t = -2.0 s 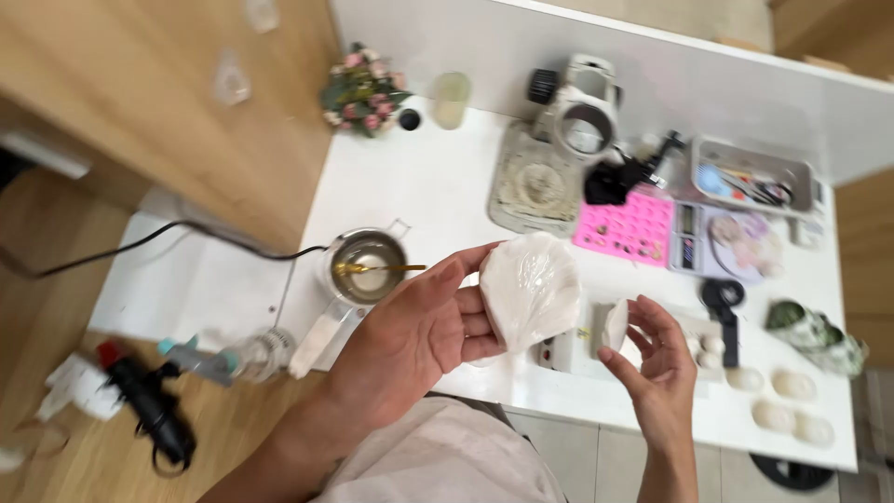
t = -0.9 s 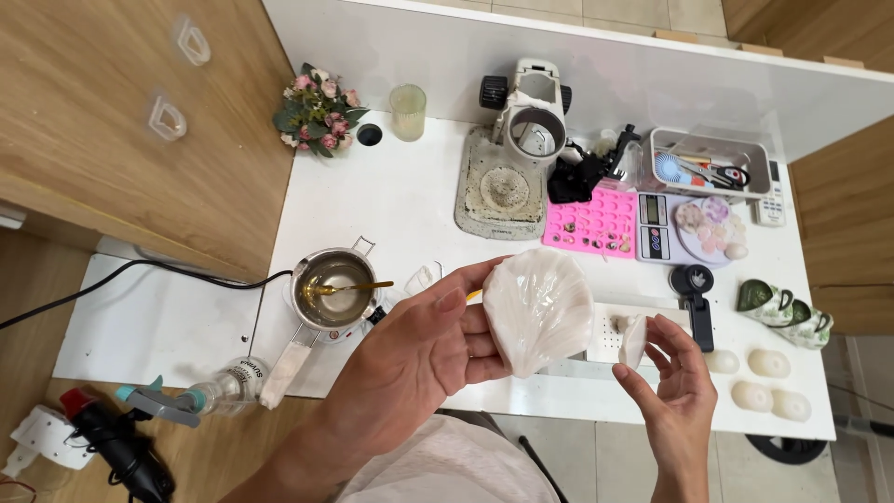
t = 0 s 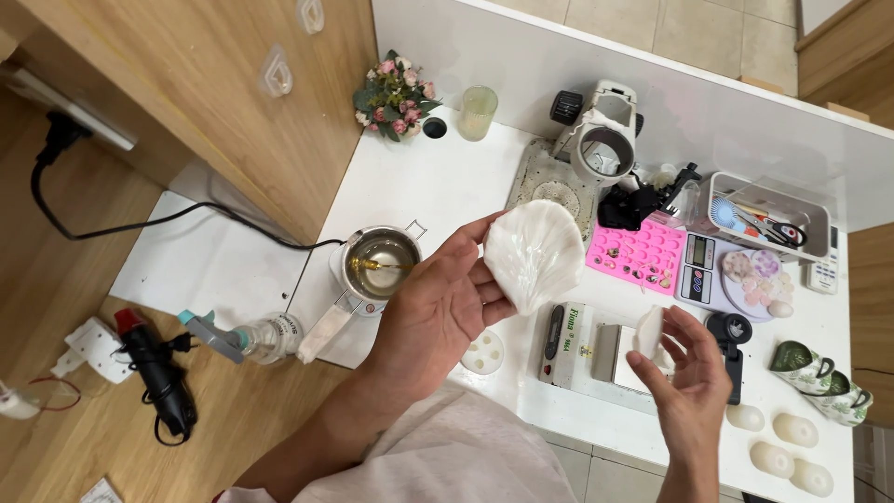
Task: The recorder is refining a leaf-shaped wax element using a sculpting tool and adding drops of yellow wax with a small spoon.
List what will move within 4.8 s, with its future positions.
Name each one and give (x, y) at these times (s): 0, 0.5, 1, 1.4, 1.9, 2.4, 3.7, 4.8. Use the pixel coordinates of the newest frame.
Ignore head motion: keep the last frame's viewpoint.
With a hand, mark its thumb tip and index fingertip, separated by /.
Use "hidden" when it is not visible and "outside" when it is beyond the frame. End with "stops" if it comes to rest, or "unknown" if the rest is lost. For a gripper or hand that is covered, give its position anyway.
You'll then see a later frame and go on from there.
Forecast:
white leaf-veined mold half: (534, 254) (409, 239) (407, 248) (395, 248) (382, 257) (391, 274) (354, 275) (380, 240)
smooth white mold cover half: (650, 334) (571, 334) (521, 334) stops
metal tweezers: (499, 269) (499, 269) (499, 269) (467, 275) (403, 241) (311, 303) (552, 276) (659, 241)
left hand: (459, 239)/(515, 216) (351, 239)/(393, 217) (348, 249)/(390, 228) (333, 259)/(371, 229) (327, 272)/(364, 229) (337, 284)/(379, 245) (291, 289)/(330, 261) (326, 246)/(361, 232)
right hand: (630, 356)/(673, 311) (495, 348)/(514, 318) (478, 288)/(493, 285) (477, 283)/(489, 281) (510, 232)/(514, 220) (435, 281)/(435, 280) (619, 270)/(624, 274) (526, 289)/(523, 285)

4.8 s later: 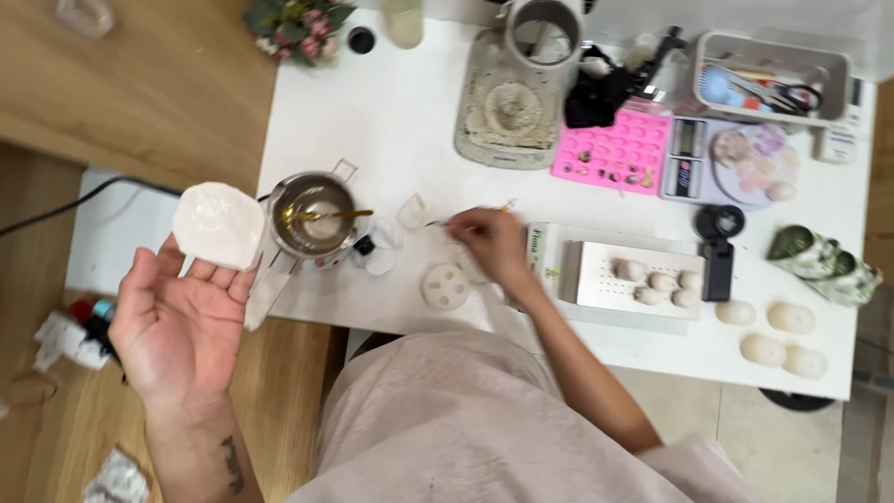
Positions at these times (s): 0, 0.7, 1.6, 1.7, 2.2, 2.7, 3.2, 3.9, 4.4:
white leaf-veined mold half: (219, 225) (157, 307) (192, 292) (215, 284) (317, 242) (323, 284) (304, 257) (369, 225) (315, 231)
smooth white mold cover half: (476, 270) (476, 270) (476, 270) (476, 270) (479, 248) hidden hidden (382, 212) (515, 127)
metal tweezers: (439, 224) (376, 229) (393, 209) (399, 205) (380, 204) stops
left hand: (135, 252)/(190, 221) (72, 355)/(116, 319) (112, 329)/(159, 293) (136, 314)/(186, 278) (222, 258)/(291, 218) (164, 313)/(307, 232) (167, 257)/(273, 203) (312, 197)/(377, 188) (194, 229)/(311, 175)
right hand: (455, 228)/(452, 225) (409, 230)/(414, 229) (453, 198)/(459, 195) (461, 195)/(465, 188) (486, 271)/(485, 226) (474, 257)/(488, 218) (487, 245)/(506, 198) (427, 260)/(356, 149) (524, 193)/(543, 53)

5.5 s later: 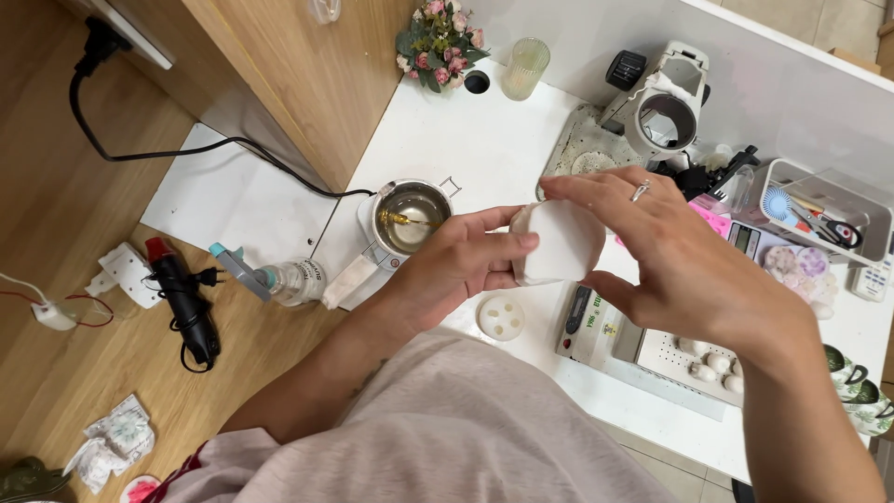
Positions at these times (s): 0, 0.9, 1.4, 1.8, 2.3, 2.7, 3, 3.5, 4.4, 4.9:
white leaf-veined mold half: (522, 246) (518, 218) (548, 230) (539, 233) (505, 235) (414, 253) (409, 265) (425, 228) (424, 216) (421, 229)
smooth white mold cover half: (563, 240) (535, 231) (552, 249) (543, 247) (507, 247) (412, 249) (403, 261) (417, 227) (416, 215) (414, 227)
yellow-handled sculpting tool: (576, 243) (576, 243) hidden hidden hidden (556, 264) (553, 273) (534, 246) (483, 239) (479, 228)
left hand: (527, 236)/(548, 218) (521, 252)/(508, 182) (545, 278)/(530, 217) (532, 268)/(522, 249) (498, 264)/(497, 236) (401, 252)/(410, 237) (402, 265)/(409, 246) (408, 225)/(419, 219) (406, 212)/(421, 207) (407, 226)/(419, 222)
right hand: (593, 285)/(546, 185) (540, 243)/(538, 202) (554, 254)/(547, 220) (540, 257)/(538, 232) (516, 248)/(505, 221) (535, 262)/(536, 282) (539, 269)/(536, 279) (510, 245)/(513, 249) (461, 240)/(466, 235) (461, 229)/(463, 224)

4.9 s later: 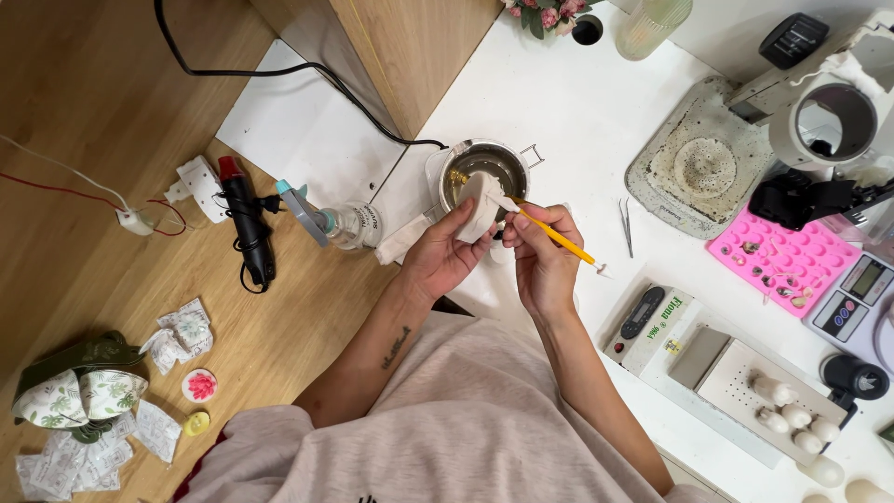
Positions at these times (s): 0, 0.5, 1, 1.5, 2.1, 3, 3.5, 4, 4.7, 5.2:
white leaf-veined mold half: (482, 207) (483, 213) (493, 216) (485, 194) (485, 186) (474, 188) (470, 184) (468, 191) (532, 240) (542, 254)
smooth white mold cover half: (474, 205) (474, 211) (485, 213) (483, 202) (483, 193) (476, 193) (471, 189) (464, 191) (530, 245) (541, 258)
yellow-handled sculpting tool: (550, 233) (549, 220) (556, 215) (574, 232) (536, 238) (549, 225) (565, 213) (616, 268) (637, 308) (637, 308)
left hand: (466, 202)/(481, 197) (467, 207)/(482, 205) (477, 212)/(498, 204) (488, 208)/(475, 187) (483, 203)/(475, 177) (468, 207)/(467, 180) (479, 196)/(457, 187) (458, 187)/(469, 177) (533, 254)/(521, 237) (544, 269)/(535, 250)
right hand: (527, 217)/(531, 213) (532, 210)/(530, 202) (540, 208)/(539, 201) (542, 213)/(541, 212) (508, 210)/(510, 213) (518, 200)/(518, 204) (532, 196)/(530, 199) (623, 271)/(630, 244) (530, 241)/(524, 225) (545, 246)/(540, 235)

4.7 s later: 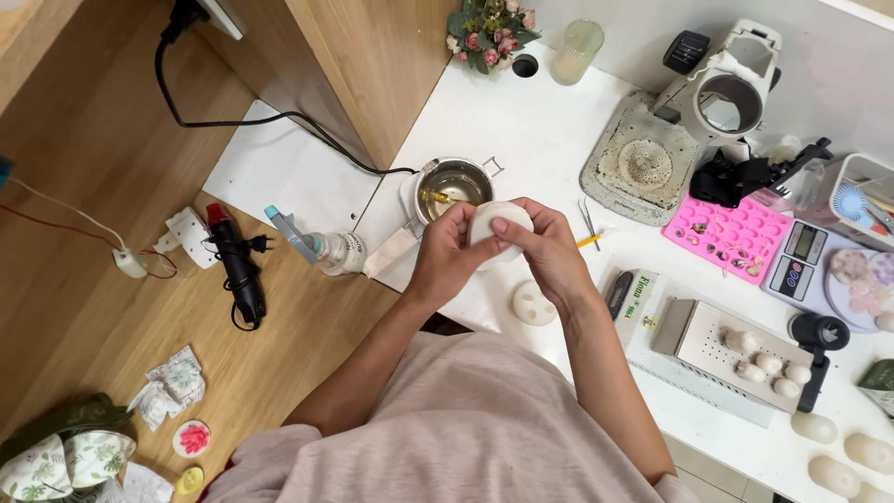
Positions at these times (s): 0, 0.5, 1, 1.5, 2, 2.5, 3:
white leaf-veined mold half: (501, 226) (512, 234) (495, 216) (490, 191) (475, 207) (466, 199) (466, 207)
smooth white mold cover half: (500, 231) (512, 238) (495, 219) (489, 198) (475, 211) (465, 200) (466, 208)
left hand: (504, 238)/(492, 227) (515, 246)/(505, 233) (485, 217)/(490, 209) (480, 203)/(485, 183) (467, 208)/(476, 182) (459, 187)/(471, 179) (465, 187)/(472, 189)
right hand: (499, 225)/(493, 215) (512, 225)/(507, 218) (505, 224)/(503, 225) (501, 204)/(501, 196) (478, 226)/(481, 215) (464, 228)/(467, 215) (469, 227)/(468, 223)

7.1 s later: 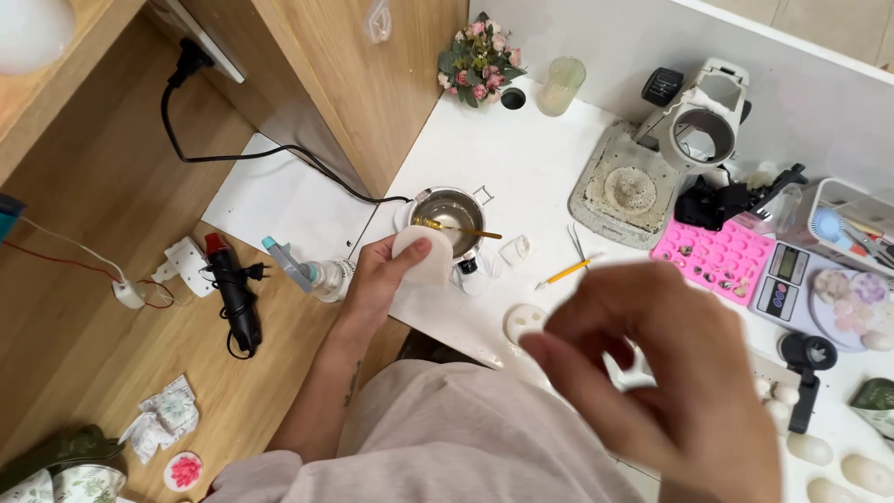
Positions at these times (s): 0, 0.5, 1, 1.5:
right hand: (535, 340)/(578, 314) (537, 361)/(583, 327) unknown

